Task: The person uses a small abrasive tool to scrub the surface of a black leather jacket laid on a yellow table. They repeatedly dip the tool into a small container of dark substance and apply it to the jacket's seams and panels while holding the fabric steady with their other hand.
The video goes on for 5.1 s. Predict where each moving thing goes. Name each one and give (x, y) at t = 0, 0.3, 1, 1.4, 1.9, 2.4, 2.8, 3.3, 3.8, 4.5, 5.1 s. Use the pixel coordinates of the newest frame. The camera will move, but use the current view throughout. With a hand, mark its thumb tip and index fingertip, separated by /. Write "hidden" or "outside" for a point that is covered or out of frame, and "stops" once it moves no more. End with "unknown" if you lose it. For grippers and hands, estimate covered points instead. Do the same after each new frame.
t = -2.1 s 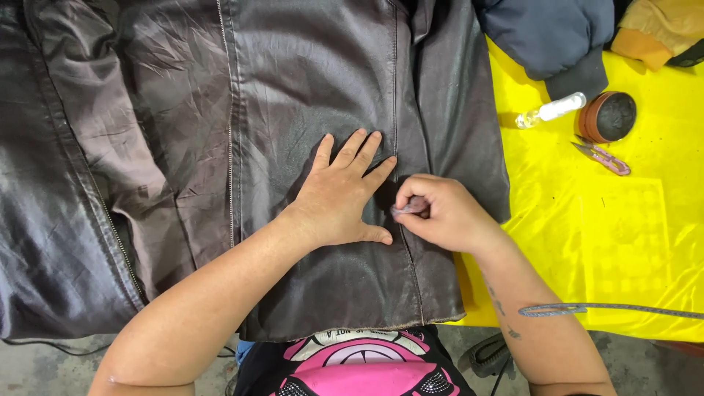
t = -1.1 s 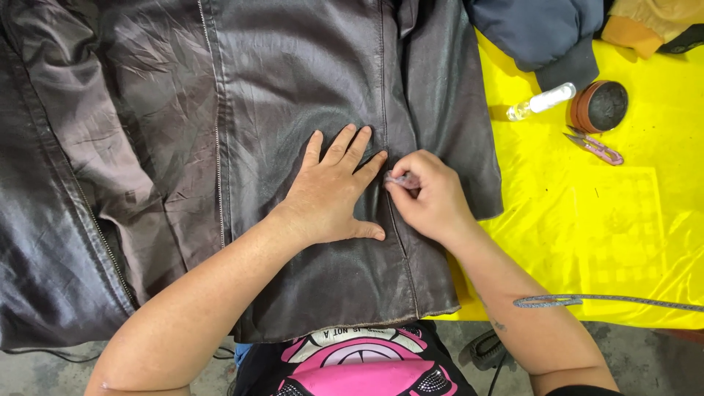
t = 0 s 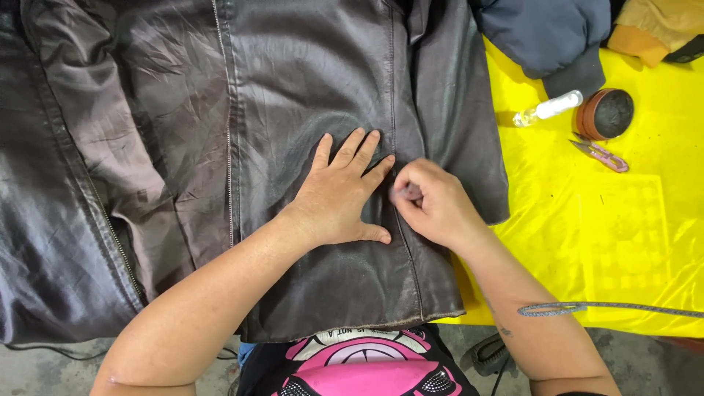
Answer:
small gray-purple scrubbing pad: (408, 194) (417, 191) (539, 147) (613, 110) (625, 105) (614, 108) (622, 106) (439, 202) (415, 222) (414, 206) (412, 202)
right hand: (394, 194)/(397, 188) (402, 199)/(413, 190) (541, 146)/(532, 145) (609, 108)/(615, 106) (638, 113)/(626, 104) (627, 110)/(620, 104) (629, 104)/(626, 97) (430, 213)/(430, 188) (397, 222)/(404, 211) (397, 205)/(403, 200) (398, 205)/(400, 193)

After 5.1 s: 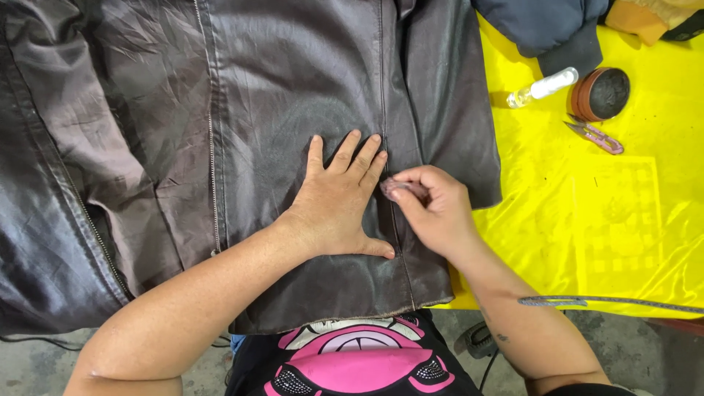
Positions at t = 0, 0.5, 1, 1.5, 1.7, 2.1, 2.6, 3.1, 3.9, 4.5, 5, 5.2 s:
small gray-purple scrubbing pad: (403, 188) (416, 232) (404, 221) (407, 181) (405, 189) (408, 221) (403, 193) (403, 192) (406, 195) (412, 228) (403, 220) (411, 239)
left hand: (391, 256)/(380, 157) (393, 257)/(381, 157) (392, 256)/(381, 157) (389, 245)/(379, 158) (385, 227)/(380, 158) (384, 226)/(380, 158) (380, 226)/(379, 155) (383, 226)/(380, 153) (382, 227)/(380, 155) (383, 228)/(381, 156) (381, 235)/(381, 155) (382, 235)/(382, 155)
right hand: (389, 191)/(391, 178) (406, 238)/(405, 238) (388, 219)/(390, 214) (395, 179)/(394, 172) (393, 192)/(392, 180) (390, 227)/(388, 224) (385, 188)/(386, 183) (407, 194)/(403, 180) (399, 197)/(394, 186) (398, 240)/(397, 240) (387, 224)/(390, 221) (401, 240)/(400, 240)

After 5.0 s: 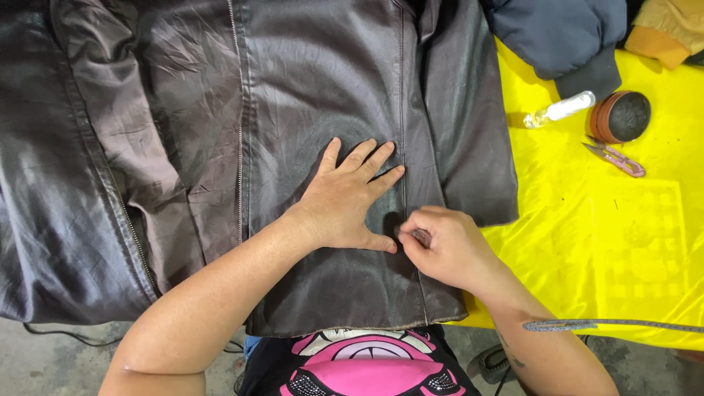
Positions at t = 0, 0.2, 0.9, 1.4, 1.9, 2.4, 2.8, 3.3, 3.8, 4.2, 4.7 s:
small gray-purple scrubbing pad: (417, 234) (424, 254) (426, 201) (436, 208) (428, 209) (423, 235) (427, 224) (435, 211) (429, 225) (429, 191) (432, 208)
left hand: (395, 248)/(397, 170) (396, 248)/(398, 171) (409, 211)/(414, 198) (398, 212)/(402, 194) (404, 243)/(400, 187) (404, 252)/(403, 187) (399, 260)/(402, 185) (398, 260)/(402, 186) (400, 259)/(403, 187) (401, 241)/(400, 168) (401, 242)/(399, 169)
right hand: (401, 238)/(404, 235) (414, 254)/(413, 253) (426, 215)/(443, 184) (435, 199)/(449, 172) (414, 208)/(417, 191) (414, 238)/(414, 236) (411, 219)/(412, 211) (418, 208)/(417, 203) (414, 219)/(413, 220) (413, 187)/(414, 182) (412, 207)/(412, 204)

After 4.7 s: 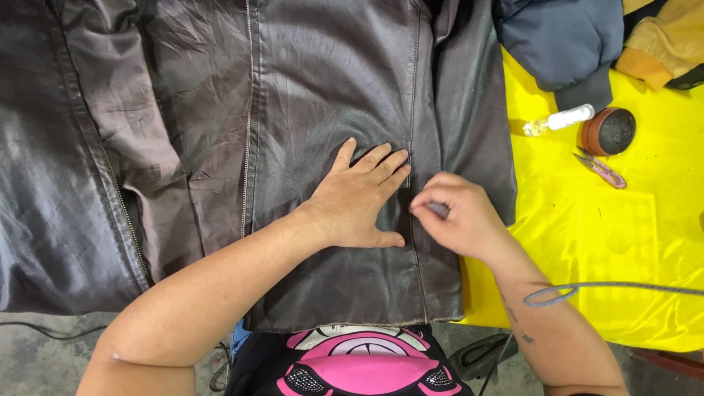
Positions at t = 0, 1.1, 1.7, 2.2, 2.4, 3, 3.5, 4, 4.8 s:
small gray-purple scrubbing pad: (433, 209) (446, 202) (439, 251) hidden hidden hidden hidden (427, 162) (415, 180)
dark leather jacket: (256, 148) (260, 130) (246, 132) (245, 126) (250, 127) (241, 78) (244, 96) (250, 113) (250, 113)
left hand: (403, 241)/(404, 169) (399, 205)/(406, 135) (305, 143)/(264, 83) (304, 48)/outside (299, 46)/(236, 1) outside outside (397, 146)/(404, 133) (396, 210)/(396, 139)
right hand: (414, 207)/(414, 204) (440, 201)/(436, 190) (401, 265)/(413, 229) (388, 99)/(430, 81) (390, 101)/(419, 104) outside (409, 17)/(440, 10) (404, 152)/(427, 150) (403, 177)/(400, 168)

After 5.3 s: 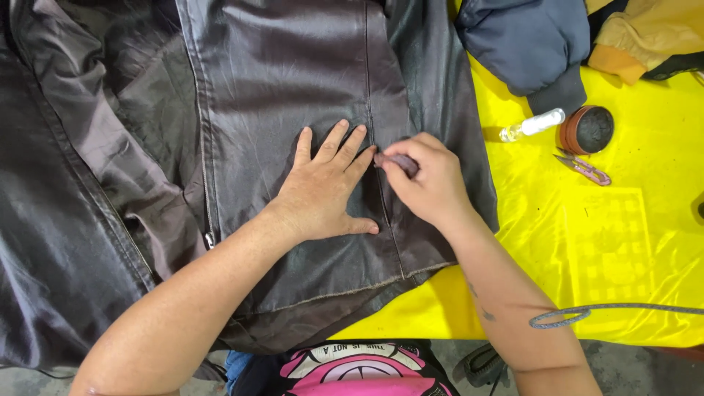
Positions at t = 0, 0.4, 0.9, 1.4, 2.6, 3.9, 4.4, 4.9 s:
small gray-purple scrubbing pad: (398, 163) (393, 187) (391, 177) (394, 170) (394, 187) (399, 220) (391, 201) (391, 203)
right hand: (385, 164)/(385, 153) (375, 185)/(375, 183) (375, 172)/(375, 162) (379, 169)/(379, 164) (385, 186)/(381, 182) (383, 223)/(380, 218) (374, 202)/(375, 186) (374, 202)/(375, 191)

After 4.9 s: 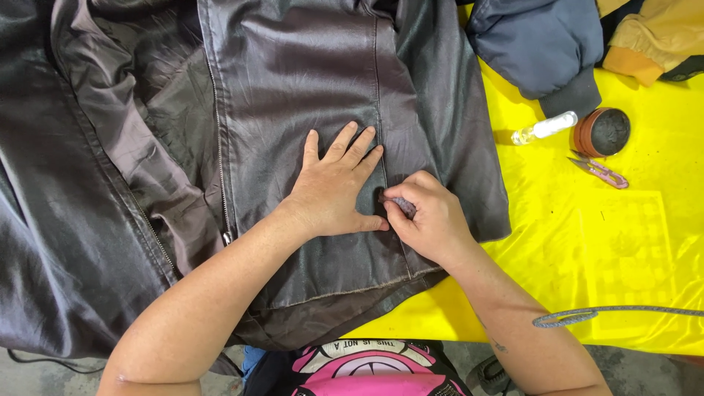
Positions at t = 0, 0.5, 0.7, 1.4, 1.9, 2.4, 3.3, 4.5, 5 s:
small gray-purple scrubbing pad: (401, 205) (409, 204) (405, 209) (403, 205) (410, 219) (406, 231) (405, 193) (402, 203) (398, 185)
left hand: (384, 226)/(377, 153) (389, 229)/(377, 152) (389, 233)/(379, 152) (392, 243)/(379, 151) (391, 244)/(381, 152) (389, 245)/(378, 154) (389, 245)/(377, 152) (385, 220)/(376, 148) (383, 217)/(374, 144)
right hand: (385, 204)/(386, 193) (395, 203)/(390, 197) (390, 209)/(389, 202) (389, 202)/(388, 197) (395, 226)/(394, 224) (386, 238)/(397, 237) (392, 194)/(389, 185) (389, 203)/(395, 205) (379, 182)/(382, 182)

